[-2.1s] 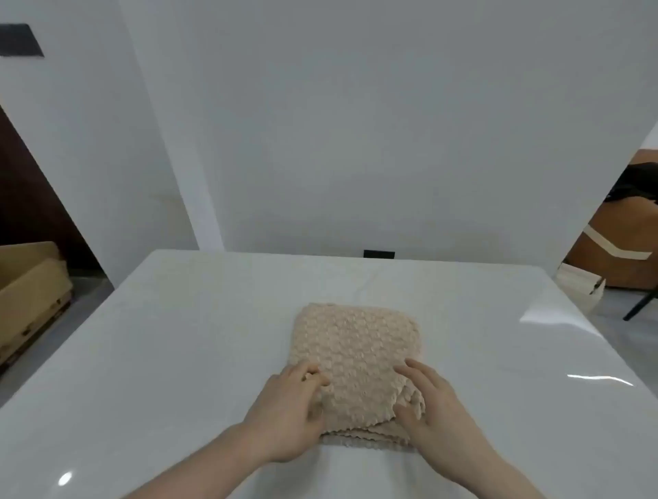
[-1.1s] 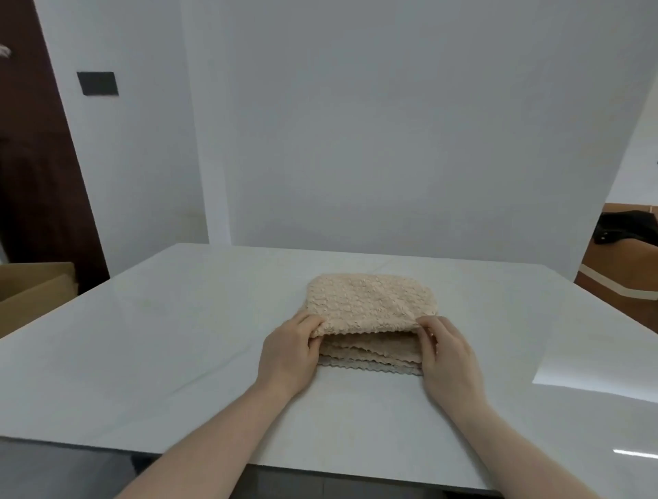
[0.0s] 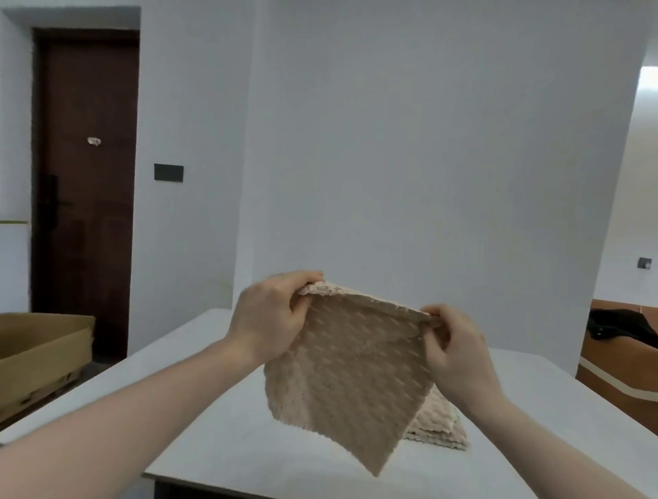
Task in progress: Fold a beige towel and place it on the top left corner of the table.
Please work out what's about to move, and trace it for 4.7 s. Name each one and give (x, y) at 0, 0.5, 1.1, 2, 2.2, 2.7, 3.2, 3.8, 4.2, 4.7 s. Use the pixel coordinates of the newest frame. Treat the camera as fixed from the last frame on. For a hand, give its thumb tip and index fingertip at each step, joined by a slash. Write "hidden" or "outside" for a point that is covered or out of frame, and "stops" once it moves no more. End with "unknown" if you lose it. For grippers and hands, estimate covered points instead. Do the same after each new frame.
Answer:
beige textured towel: (352, 370) (280, 432) (283, 398) (274, 421) (276, 426) (286, 428) (278, 427) (301, 439) (300, 442) (299, 435)
left hand: (306, 293)/(322, 278) (227, 341)/(236, 347) (230, 327)/(234, 339) (217, 390)/(223, 389) (211, 419)/(219, 406) (252, 413)/(256, 400) (309, 445)/(303, 411) (265, 425)/(253, 399) (238, 426)/(228, 403) (238, 426)/(228, 403)
right hand: (428, 329)/(418, 322) (354, 375)/(354, 380) (337, 344)/(331, 343) (330, 415)/(325, 414) (326, 442)/(321, 441) (332, 454)/(323, 457) (345, 424)/(357, 415) (373, 439)/(374, 403) (372, 433)/(382, 410) (367, 410)/(371, 389)

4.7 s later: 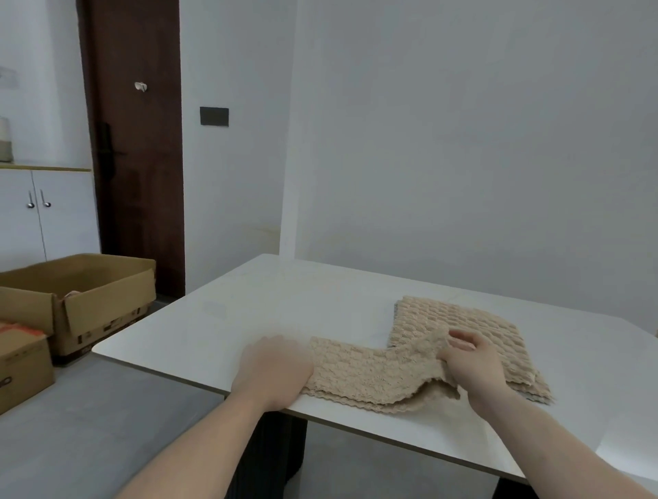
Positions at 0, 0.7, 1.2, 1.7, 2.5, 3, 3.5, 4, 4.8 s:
beige textured towel: (368, 372) (337, 367) (332, 367) (342, 371) (339, 372) (343, 380) (366, 312) (337, 268) (242, 251)
left hand: (308, 359)/(295, 337) (302, 348)/(305, 346) (319, 356)/(312, 359) (340, 345)/(344, 331) (328, 357)/(312, 353) (334, 357)/(328, 351) (346, 272)/(339, 269) (310, 231)/(322, 224) (213, 223)/(228, 218)
right hand: (444, 355)/(448, 334) (368, 341)/(351, 327) (349, 371)/(354, 342) (349, 374)/(357, 345) (370, 361)/(384, 334) (366, 373)/(389, 333) (397, 281)/(394, 285) (365, 237)/(364, 246) (249, 224)/(252, 228)

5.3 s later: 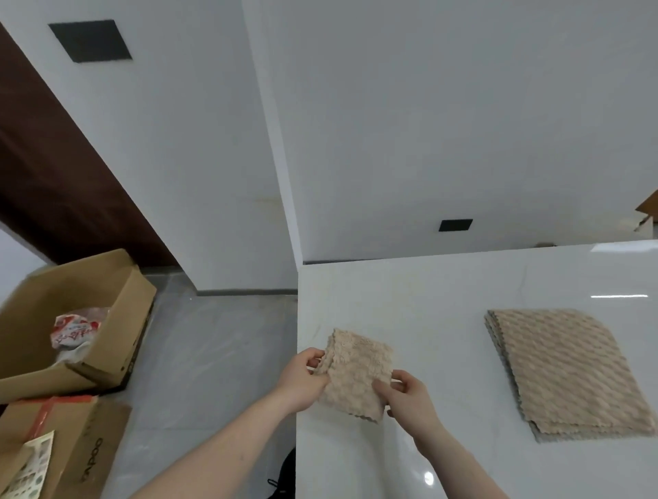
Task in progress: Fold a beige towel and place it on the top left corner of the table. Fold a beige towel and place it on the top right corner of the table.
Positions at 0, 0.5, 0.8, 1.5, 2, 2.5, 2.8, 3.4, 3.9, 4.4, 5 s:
beige textured towel: (355, 374) (329, 313) (331, 293) stops
left hand: (329, 379)/(333, 363) (310, 306)/(312, 299) (309, 287)/(314, 276) (312, 347)/(327, 326) (369, 442)/(384, 404) (420, 466)/(432, 429) (499, 480)/(501, 440) (618, 476)/(603, 436) (563, 427)/(556, 398) (561, 432)/(561, 408) (573, 425)/(576, 416)
right hand: (376, 382)/(378, 378) (337, 313)/(344, 313) (338, 294)/(345, 294) (364, 346)/(373, 329) (436, 447)/(436, 416) (510, 477)/(507, 446) (606, 487)/(596, 452) outside (606, 438)/(599, 410) (613, 442)/(603, 415) (648, 425)/(638, 420)

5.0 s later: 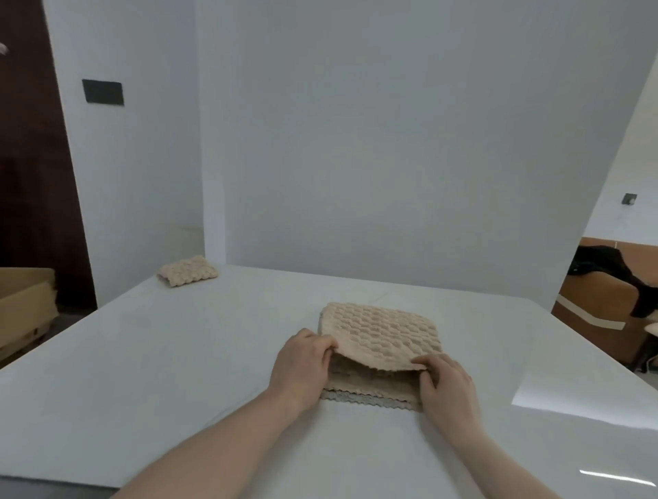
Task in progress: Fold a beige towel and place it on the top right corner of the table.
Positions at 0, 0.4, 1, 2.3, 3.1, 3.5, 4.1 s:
beige textured towel: (379, 336) (400, 309) (380, 434) (357, 431) (360, 425) (359, 428) (351, 428)
left hand: (328, 347)/(338, 345) (347, 245)/(347, 251) (311, 297)/(280, 315) (282, 411)/(278, 415) (359, 435)/(357, 394) (370, 448)/(357, 399) (312, 429)/(297, 385)
right hand: (424, 376)/(409, 364) (486, 282)/(473, 276) (461, 330)/(459, 340) (434, 443)/(422, 442) (393, 433)/(396, 393) (394, 440)/(405, 401) (395, 441)/(405, 401)

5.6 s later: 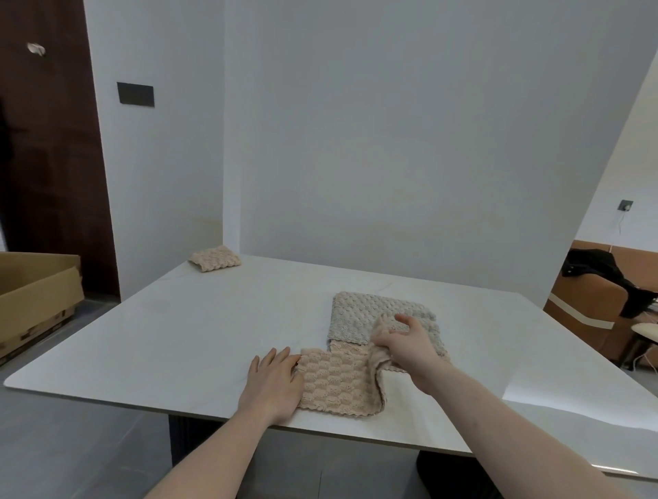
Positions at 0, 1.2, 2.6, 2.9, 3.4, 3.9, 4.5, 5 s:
beige textured towel: (344, 379) (325, 377) (329, 380) (331, 384) (334, 398) (391, 367) (511, 323) (532, 321)
left hand: (296, 366)/(298, 349) (306, 364)/(296, 375) (301, 355)/(291, 344) (311, 367)/(303, 356) (314, 378)/(305, 370) (368, 332)/(352, 332) (503, 301)/(510, 291) (531, 301)/(531, 290)
right hand: (375, 342)/(393, 319) (339, 379)/(345, 354) (356, 367)/(365, 350) (354, 375)/(361, 359) (353, 383)/(364, 356) (428, 335)/(421, 328) (542, 287)/(529, 282) (566, 297)/(550, 289)

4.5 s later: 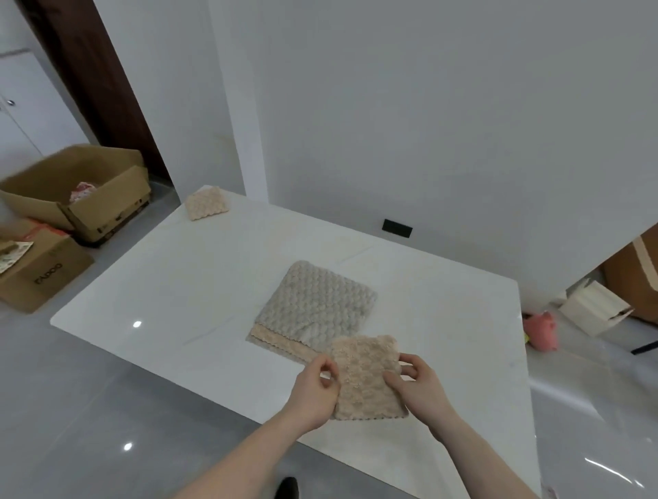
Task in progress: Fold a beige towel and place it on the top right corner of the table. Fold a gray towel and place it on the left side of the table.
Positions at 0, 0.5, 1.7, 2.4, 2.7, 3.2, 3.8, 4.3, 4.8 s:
beige textured towel: (367, 378) (421, 364) (487, 314) stops
left hand: (335, 379)/(337, 378) (399, 364)/(410, 351) (465, 347)/(466, 335) (317, 358)/(324, 347) (294, 370)/(301, 355) (256, 389)/(267, 374) (245, 336)/(259, 329) (269, 330)/(279, 318) (269, 331)/(278, 318)
right hand: (388, 373)/(390, 357) (449, 364)/(447, 346) (502, 336)/(491, 321) (406, 373)/(400, 353) (371, 375)/(366, 353) (344, 399)/(343, 376) (310, 361)/(312, 343) (308, 356)/(317, 341) (312, 357)/(320, 340)

